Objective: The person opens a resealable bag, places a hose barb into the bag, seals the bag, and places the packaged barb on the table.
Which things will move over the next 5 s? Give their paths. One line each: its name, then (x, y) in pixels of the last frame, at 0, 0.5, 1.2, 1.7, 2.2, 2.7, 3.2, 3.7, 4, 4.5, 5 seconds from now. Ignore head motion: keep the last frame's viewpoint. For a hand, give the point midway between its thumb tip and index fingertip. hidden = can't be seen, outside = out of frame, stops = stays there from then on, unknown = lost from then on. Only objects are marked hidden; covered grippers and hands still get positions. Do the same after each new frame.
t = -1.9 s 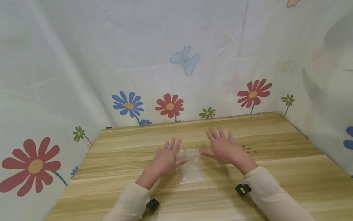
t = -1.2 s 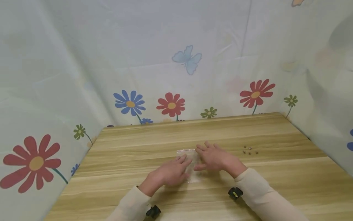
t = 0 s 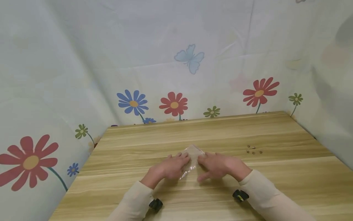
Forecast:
clear resealable plastic bag: (191, 161) (183, 159) (190, 158) (192, 159) (196, 160) (199, 160) (198, 159) (195, 158) (193, 156) (190, 158) (188, 159)
left hand: (185, 160) (185, 166) (181, 165) (180, 165) (185, 157) (190, 158) (190, 158) (187, 156) (186, 155) (186, 149) (188, 150)
right hand: (193, 167) (194, 159) (200, 164) (204, 166) (200, 147) (205, 148) (203, 150) (200, 145) (196, 142) (191, 144) (188, 148)

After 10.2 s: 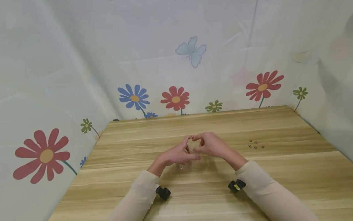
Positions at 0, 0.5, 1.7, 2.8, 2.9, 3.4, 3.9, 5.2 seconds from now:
small metal hose barb: (255, 142) (255, 142) (255, 142) (256, 142) (256, 142) (254, 141) (228, 135) (191, 142)
right hand: (189, 144) (192, 144) (230, 131) (249, 141) (250, 141) (249, 139) (222, 136) (188, 143)

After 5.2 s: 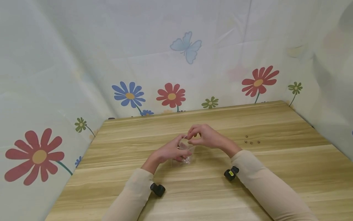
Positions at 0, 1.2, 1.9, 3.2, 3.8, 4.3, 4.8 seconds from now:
small metal hose barb: (247, 136) (247, 136) (247, 136) (247, 136) (246, 136) (234, 124) (210, 132)
right hand: (185, 140) (216, 130) (233, 125) (241, 135) (240, 135) (229, 125) (206, 132)

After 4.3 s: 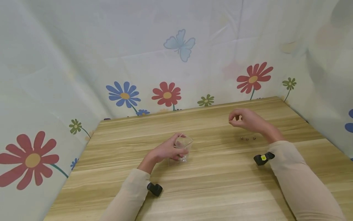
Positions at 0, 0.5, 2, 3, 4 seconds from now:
small metal hose barb: (229, 122) (205, 130) (184, 140) hidden hidden
right hand: (225, 122) (202, 130) (181, 141) (202, 136) (231, 130)

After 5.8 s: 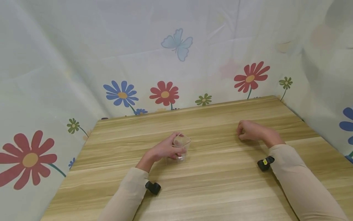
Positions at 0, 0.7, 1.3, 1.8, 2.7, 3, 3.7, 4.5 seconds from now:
small metal hose barb: (239, 136) (230, 132) (211, 134) (197, 135) (184, 139) (183, 140) hidden hidden
right hand: (234, 136) (225, 133) (207, 134) (194, 135) (181, 139) (180, 139) (183, 138) (208, 131)

